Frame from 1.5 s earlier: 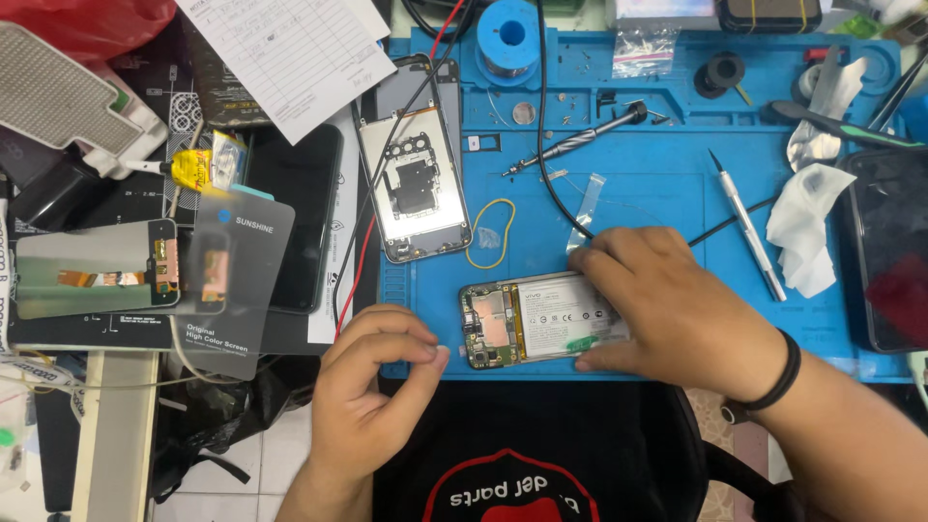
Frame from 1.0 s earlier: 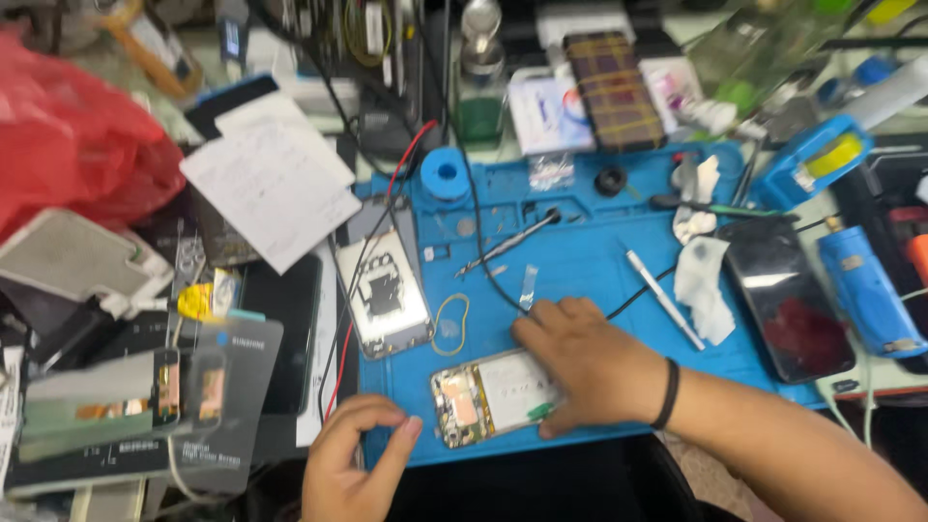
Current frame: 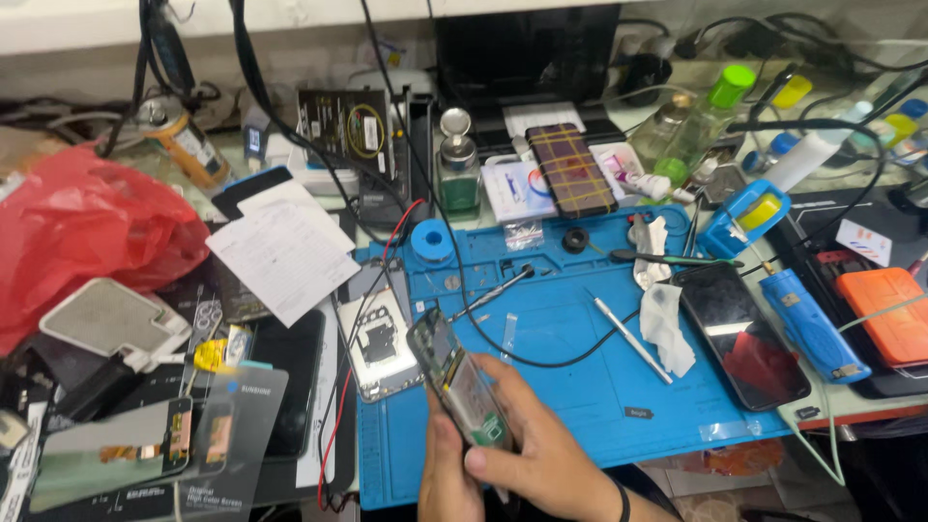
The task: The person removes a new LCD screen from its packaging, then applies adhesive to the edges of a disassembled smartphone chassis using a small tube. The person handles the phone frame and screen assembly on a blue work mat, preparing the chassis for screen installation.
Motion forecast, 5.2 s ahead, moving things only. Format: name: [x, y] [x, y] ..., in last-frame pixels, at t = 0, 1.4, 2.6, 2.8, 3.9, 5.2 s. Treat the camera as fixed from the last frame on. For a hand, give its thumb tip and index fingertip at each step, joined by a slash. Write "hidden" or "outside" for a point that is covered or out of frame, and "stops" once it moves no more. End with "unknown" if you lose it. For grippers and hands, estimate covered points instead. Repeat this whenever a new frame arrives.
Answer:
smartphone chassis: [458, 383] [456, 453] [513, 445] [514, 443] [514, 411] [519, 434]
new LCD screen with printed film: hidden hidden [493, 435] [492, 437] [514, 411] [519, 438]
phone battery with green tab: [476, 406] [463, 474] hidden hidden hidden hidden
left hand: [435, 426]/[448, 376] [424, 479]/[477, 415] outside/[496, 422] outside/[495, 426] [508, 470]/[459, 392] [505, 494]/[464, 418]
right hand: [475, 467]/[470, 366] [501, 469]/[502, 407] [533, 506]/[525, 440] [527, 514]/[524, 439] [546, 443]/[540, 374] [539, 464]/[547, 413]

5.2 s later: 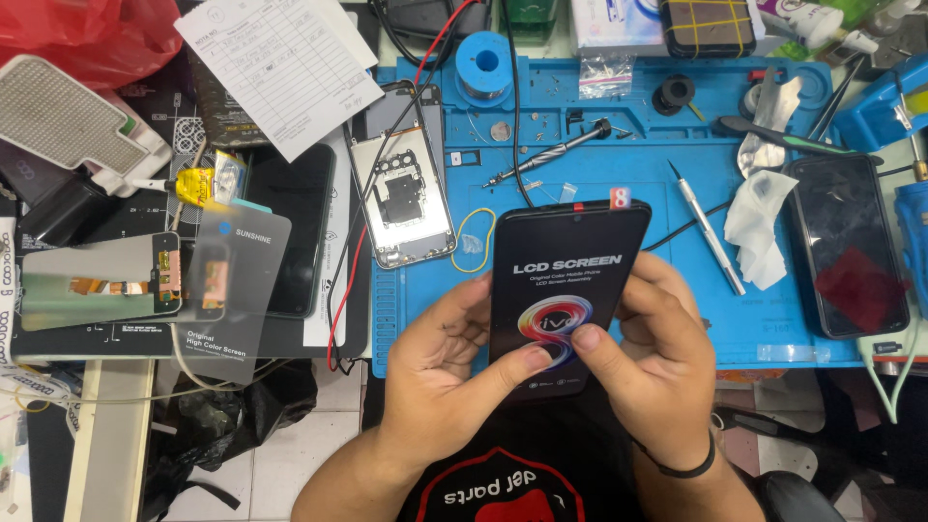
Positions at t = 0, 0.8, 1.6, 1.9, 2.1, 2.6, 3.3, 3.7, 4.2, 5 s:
smartphone chassis: [563, 297] [563, 278] [574, 265] [570, 263] [572, 262] [572, 263] [569, 268] [574, 277] [525, 280] [541, 279]
new LCD screen with printed film: [563, 302] [563, 278] [574, 265] [570, 263] [573, 262] [572, 263] [569, 270] [574, 280] [513, 273] [532, 279]
left hand: [535, 359]/[499, 269] [550, 410]/[481, 245] [545, 403]/[485, 251] [541, 397]/[479, 251] [543, 398]/[484, 253] [545, 400]/[486, 255] [529, 358]/[492, 260] [529, 366]/[494, 274] [551, 387]/[495, 262] [508, 357]/[508, 278]
right hand: [579, 333]/[599, 279] [592, 324]/[600, 270] [573, 400]/[602, 250] [572, 402]/[589, 256] [580, 364]/[592, 255] [577, 354]/[596, 256] [576, 343]/[585, 269] [579, 350]/[589, 281] [524, 347]/[561, 293] [558, 359]/[570, 284]

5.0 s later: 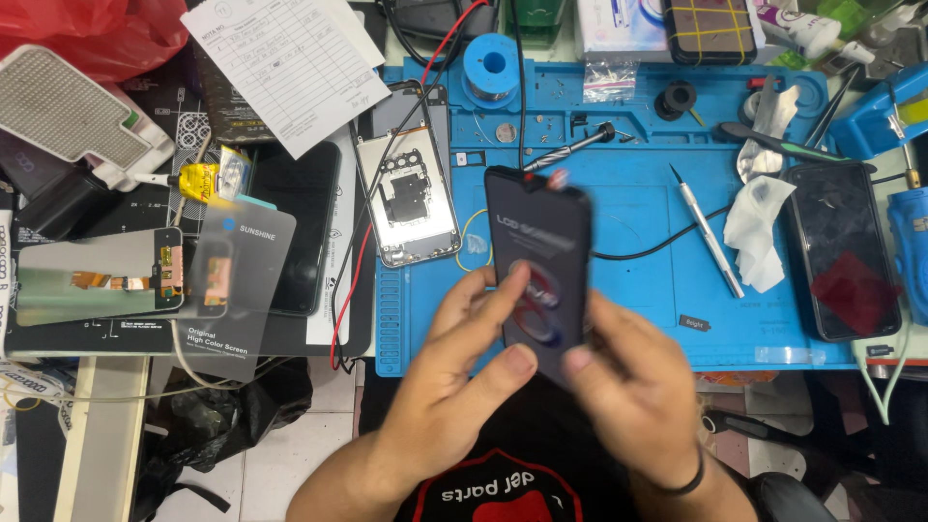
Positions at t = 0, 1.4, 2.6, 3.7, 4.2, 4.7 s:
smartphone chassis: [548, 278] [537, 303] [483, 285] [382, 287] [377, 293] [472, 307]
phone battery with green tab: hidden [523, 338] [517, 356] hidden [611, 19] [611, 19]
left hand: [516, 356]/[515, 277] [487, 317]/[542, 269] [476, 338]/[498, 268] [399, 310]/[461, 242] [413, 304]/[470, 239] [472, 331]/[509, 268]
right hand: [564, 358]/[576, 284] [559, 296]/[570, 270] [546, 362]/[524, 327] unknown

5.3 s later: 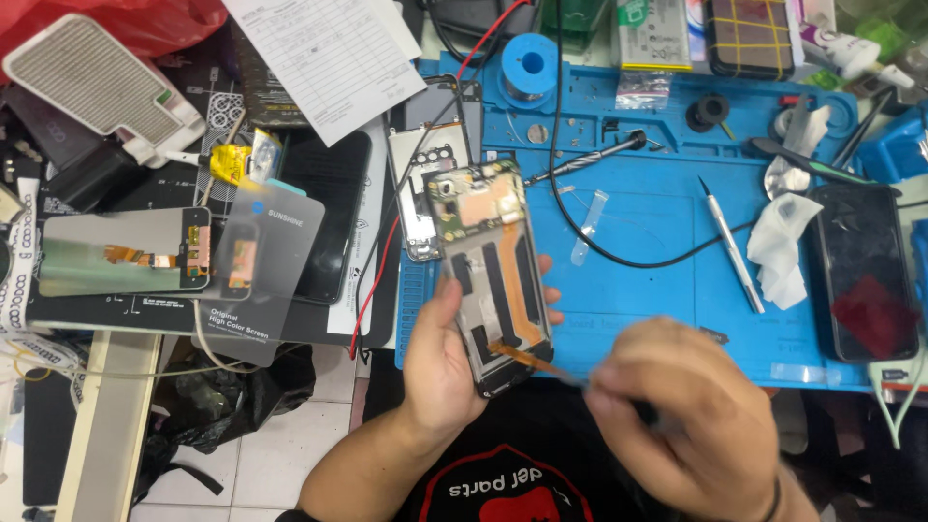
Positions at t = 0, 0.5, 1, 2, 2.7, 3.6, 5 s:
smartphone chassis: [490, 278] [484, 267] [623, 223] [571, 312] [564, 325] stops
new LCD screen with printed film: hidden [471, 278] [454, 265] [310, 34] [319, 66] stops
yellow adhesive tube: [241, 161] [241, 161] [241, 161] [241, 161] [241, 161] [241, 161] [635, 404]
small white tube cap: [184, 158] [184, 158] [184, 158] [184, 158] [184, 158] [184, 158] [562, 424]
left hand: [450, 281]/[509, 241] [463, 302]/[485, 235] [421, 278]/[470, 233] outside [667, 393]/[643, 349] outside [578, 445]/[575, 406]
right hand: [583, 385]/[605, 359] [525, 398]/[533, 340] [672, 357]/[650, 304] [610, 379]/[628, 274] [696, 345]/[717, 282] [480, 265]/[458, 245] [631, 424]/[649, 342]

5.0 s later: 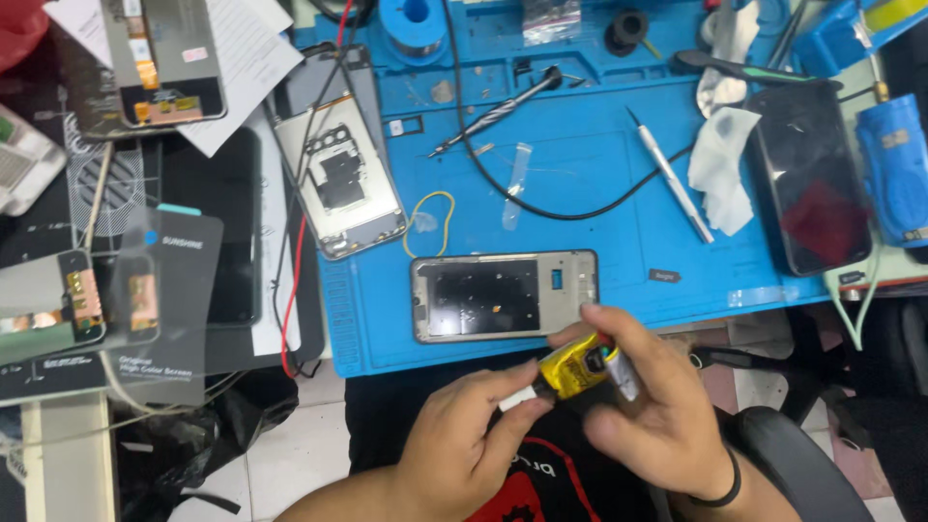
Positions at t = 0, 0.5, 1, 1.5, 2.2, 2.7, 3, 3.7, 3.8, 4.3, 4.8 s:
smartphone chassis: [505, 296] [505, 296] [505, 296] [505, 296] [531, 279] [521, 278] [537, 277] [526, 286] [526, 286] [526, 286] [521, 293]
yellow adhesive tube: [584, 365] [525, 375] [914, 391] [732, 289] [692, 256] [592, 221] [616, 237] [819, 287] [820, 285] [757, 268] [763, 265]
small white tube cap: [516, 399] [471, 380] [506, 275] [542, 168] stops
left hand: [538, 415]/[530, 375] [490, 386]/[475, 382] [449, 400]/[414, 423] [476, 170]/[510, 133] [487, 357]/[420, 229] [472, 362]/[383, 250] [474, 364]/[437, 289] [466, 379]/[410, 364] [465, 378]/[413, 320] [467, 362]/[406, 270] [591, 338]/[624, 294]
right hand: [586, 384]/[590, 299] [559, 410]/[550, 368] [914, 390]/[879, 354] [720, 307]/[719, 276] [679, 271]/[689, 249] [590, 230]/[595, 206] [614, 245]/[618, 222] [846, 314]/[809, 298] [847, 316]/[807, 297] [792, 298]/[760, 271] [786, 288]/[753, 265]

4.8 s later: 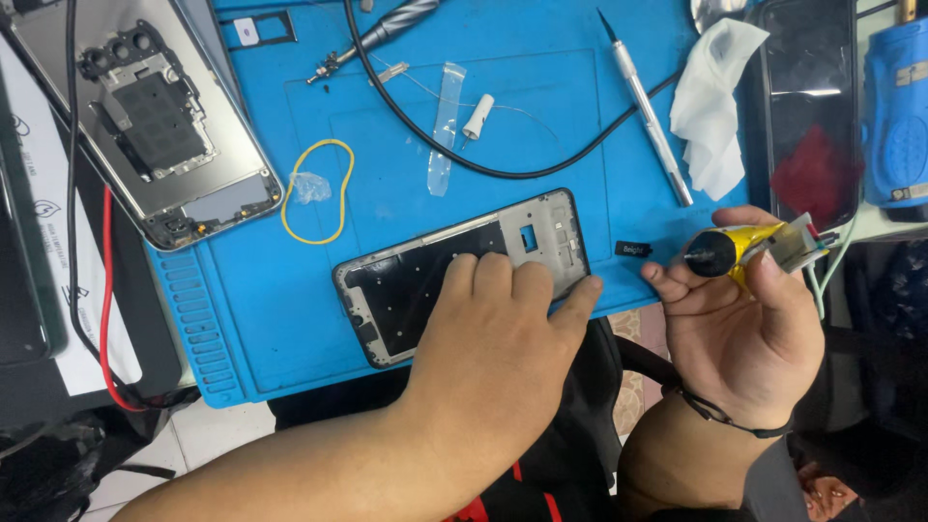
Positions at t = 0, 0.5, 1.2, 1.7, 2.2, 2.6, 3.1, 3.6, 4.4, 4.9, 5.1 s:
yellow adhesive tube: [754, 248] [748, 234] [451, 242] [471, 245] [474, 248] [473, 245] [471, 244] [470, 244] [471, 245] [472, 246] [554, 246]
left hand: [546, 338]/[587, 280] [424, 410]/[394, 338] [397, 372]/[183, 224] [394, 372]/[162, 216] [395, 373]/[177, 219] [395, 373]/[177, 219] [395, 371]/[167, 221] [396, 374]/[178, 221] [395, 371]/[180, 224] [397, 371]/[203, 226] [397, 374]/[198, 231]
right hand: [769, 269]/[732, 238] [735, 249]/[725, 209] [426, 265]/[449, 223] [448, 268]/[469, 223] [448, 265]/[470, 226] [450, 260]/[472, 224] [449, 257]/[469, 223] [446, 257]/[468, 223] [443, 255]/[469, 227] [442, 250]/[474, 221] [509, 252]/[554, 241]

